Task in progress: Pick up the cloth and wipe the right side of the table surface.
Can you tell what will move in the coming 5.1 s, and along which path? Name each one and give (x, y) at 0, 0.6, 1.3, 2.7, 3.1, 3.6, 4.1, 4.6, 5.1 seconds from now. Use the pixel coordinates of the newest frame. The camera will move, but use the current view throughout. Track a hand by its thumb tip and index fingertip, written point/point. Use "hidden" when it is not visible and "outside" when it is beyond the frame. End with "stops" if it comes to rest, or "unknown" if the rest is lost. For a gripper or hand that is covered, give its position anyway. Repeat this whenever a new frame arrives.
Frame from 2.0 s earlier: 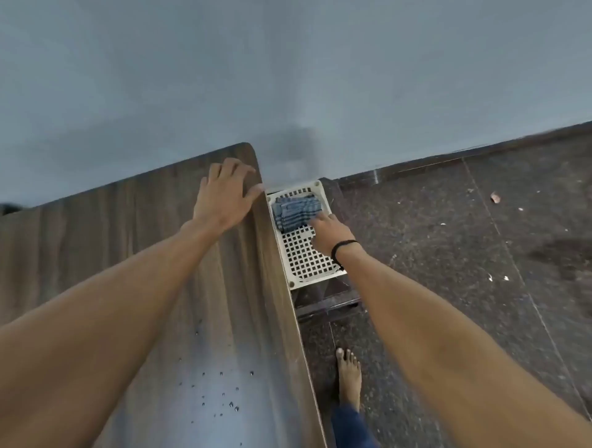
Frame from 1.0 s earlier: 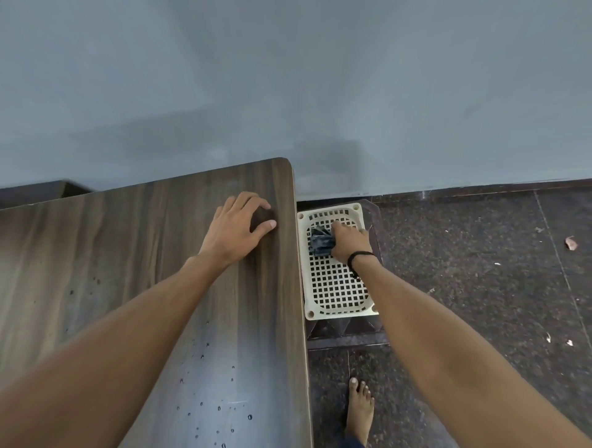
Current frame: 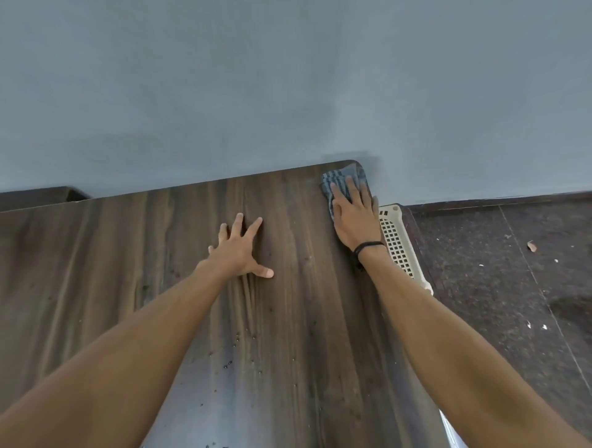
blue checked cloth: (344, 187) (350, 175) (348, 173) (354, 181) (326, 175) (349, 212) (362, 223) (363, 234) (364, 267)
left hand: (271, 278)/(260, 219) (286, 271)/(286, 207) (287, 273)/(285, 206) (288, 269)/(280, 206) (288, 271)/(281, 207) (288, 270)/(282, 207) (296, 275)/(287, 215) (298, 282)/(289, 219) (298, 282)/(287, 221)
right hand: (338, 203)/(336, 185) (331, 191)/(338, 169) (327, 188)/(339, 163) (339, 191)/(345, 170) (318, 189)/(317, 167) (336, 228)/(339, 202) (344, 236)/(350, 211) (348, 246)/(354, 220) (356, 283)/(362, 254)

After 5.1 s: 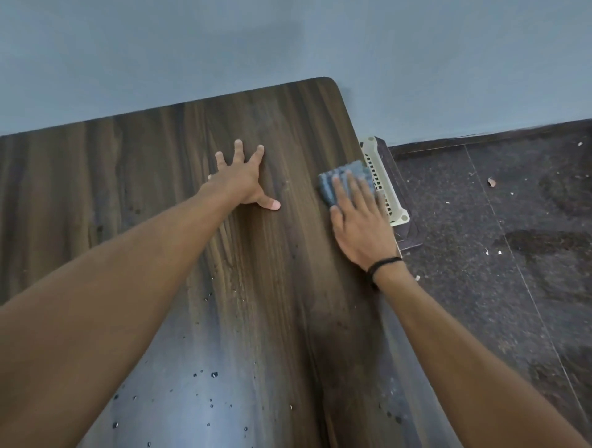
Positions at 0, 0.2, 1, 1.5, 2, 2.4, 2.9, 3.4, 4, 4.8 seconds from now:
blue checked cloth: (346, 183) (332, 194) (354, 242) (385, 276) (399, 284) (391, 352) (423, 349) (435, 390) (378, 366) (392, 308)
left hand: (276, 210)/(259, 146) (290, 225)/(267, 162) (289, 268)/(265, 188) (289, 269)/(263, 190) (301, 301)/(272, 218) (309, 322)/(278, 235) (308, 321)/(277, 236) (308, 323)/(276, 238) (309, 324)/(279, 238) (301, 310)/(272, 230)
right hand: (337, 204)/(342, 173) (325, 217)/(327, 186) (347, 269)/(343, 234) (368, 304)/(368, 267) (374, 310)/(382, 274) (379, 383)/(377, 342) (403, 377)/(405, 337) (417, 426)/(422, 385) (370, 398)/(366, 358) (373, 334)/(377, 298)

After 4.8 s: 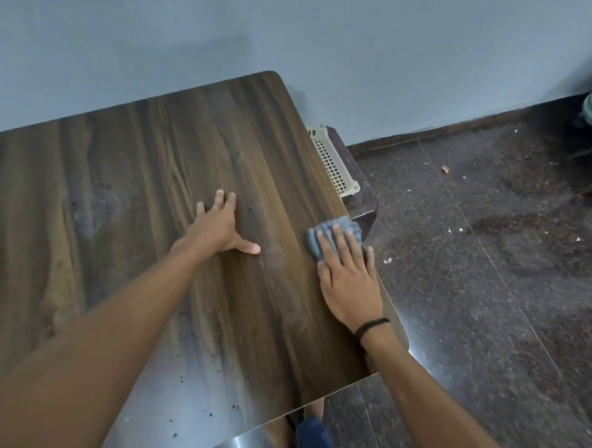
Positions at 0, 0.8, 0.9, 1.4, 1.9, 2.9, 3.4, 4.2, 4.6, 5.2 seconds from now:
blue checked cloth: (334, 238) (297, 187) (295, 181) (272, 147) (249, 109) (232, 87) (230, 93) (230, 80) (205, 89) (247, 110)
left hand: (259, 253)/(229, 191) (241, 239)/(211, 177) (240, 239)/(211, 176) (223, 194)/(190, 142) (210, 166)/(185, 117) stops
right hand: (321, 263)/(322, 232) (287, 207)/(288, 182) (285, 197)/(284, 174) (267, 162)/(262, 139) (241, 122)/(237, 102) (222, 98)/(219, 81) (226, 105)/(221, 87) (221, 95)/(216, 76) (207, 105)/(195, 87) (238, 130)/(232, 108)

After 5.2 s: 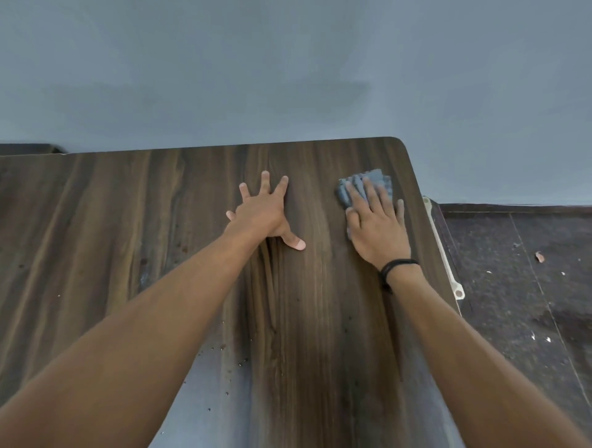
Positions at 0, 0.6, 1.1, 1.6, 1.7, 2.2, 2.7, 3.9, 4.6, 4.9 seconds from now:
blue checked cloth: (364, 189) (323, 173) (345, 198) (332, 279) (385, 262) (402, 302) (408, 335) (408, 418) outside outside
left hand: (302, 251)/(284, 177) (282, 266)/(280, 188) (283, 265)/(281, 188) (280, 332)/(281, 236) (281, 329)/(280, 233) (286, 361)/(284, 261) (290, 369)/(286, 261) (291, 439)/(295, 318) outside/(296, 321) (293, 447)/(291, 323)
right hand: (347, 210)/(345, 181) (312, 190)/(313, 166) (341, 219)/(339, 191) (325, 310)/(319, 274) (369, 284)/(369, 250) (382, 330)/(380, 291) (393, 366)/(388, 324) outside/(386, 398) outside outside

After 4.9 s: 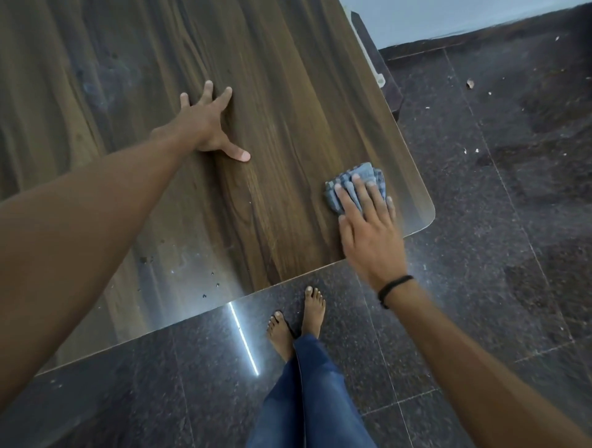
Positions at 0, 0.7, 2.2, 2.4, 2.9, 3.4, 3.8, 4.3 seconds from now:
blue checked cloth: (355, 188) (306, 208) (278, 142) (282, 116) (279, 95) (264, 70) (227, 65) (208, 22)
left hand: (249, 165)/(229, 94) (213, 167)/(187, 93) (213, 169)/(189, 91) (213, 169)/(187, 90) (213, 168)/(186, 91) (213, 168)/(185, 92) (215, 165)/(184, 90) (176, 85)/(149, 14)
right hand: (348, 216)/(346, 186) (305, 237)/(294, 206) (265, 172)/(264, 140) (268, 141)/(269, 111) (267, 117)/(266, 88) (256, 95)/(251, 67) (225, 91)/(212, 65) (204, 52)/(196, 24)

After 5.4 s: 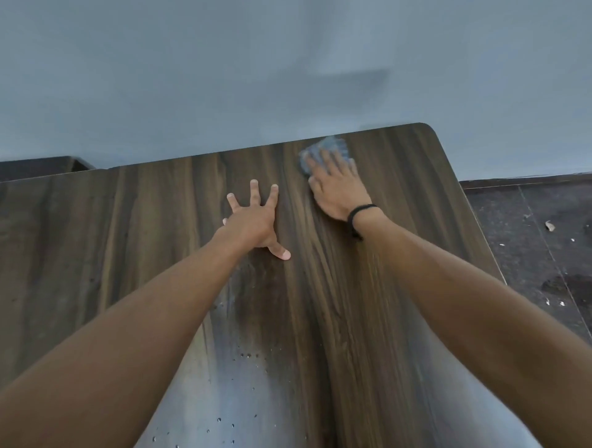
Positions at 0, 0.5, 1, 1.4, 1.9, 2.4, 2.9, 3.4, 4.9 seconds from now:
blue checked cloth: (324, 155) (319, 144) (321, 138) (307, 165) (303, 215) (270, 157) (277, 183) (294, 223) (329, 328)
left hand: (289, 259)/(274, 186) (288, 257)/(274, 185) (288, 257)/(274, 185) (269, 263)/(258, 188) (265, 264)/(253, 191) (234, 266)/(227, 189) (234, 267)/(228, 189) (237, 279)/(229, 203) (259, 377)/(238, 275)
right hand: (316, 176)/(312, 150) (310, 165)/(307, 141) (305, 155)/(306, 132) (306, 185)/(296, 160) (301, 237)/(291, 210) (263, 175)/(259, 151) (272, 208)/(265, 182) (292, 248)/(286, 219) (320, 358)/(315, 320)

